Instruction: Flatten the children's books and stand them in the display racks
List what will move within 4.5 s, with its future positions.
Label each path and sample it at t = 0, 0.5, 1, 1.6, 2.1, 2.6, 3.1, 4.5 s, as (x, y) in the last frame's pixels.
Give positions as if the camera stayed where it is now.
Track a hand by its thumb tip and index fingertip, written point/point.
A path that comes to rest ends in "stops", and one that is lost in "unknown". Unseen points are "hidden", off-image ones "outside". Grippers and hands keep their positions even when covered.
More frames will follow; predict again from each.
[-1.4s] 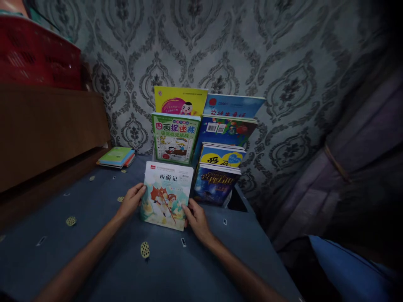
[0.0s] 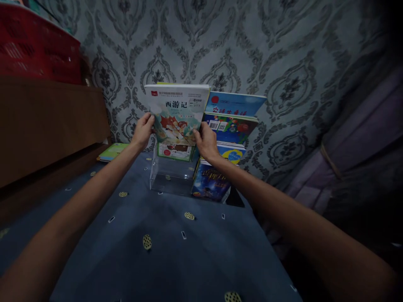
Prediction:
white illustrated Journey to the West book: (176, 117) (174, 126) (177, 130) (178, 137) stops
left hand: (157, 113)/(156, 120) (155, 122)/(156, 126) (159, 122)/(159, 129) (160, 134)/(158, 127) (161, 128)/(162, 111) (164, 126)/(162, 110) unknown
right hand: (192, 130)/(193, 129) (192, 138)/(192, 136) (197, 122)/(198, 101) (196, 124)/(194, 118) (197, 127)/(193, 121) (200, 129)/(196, 116) (197, 141)/(189, 137) (190, 154)/(183, 151)

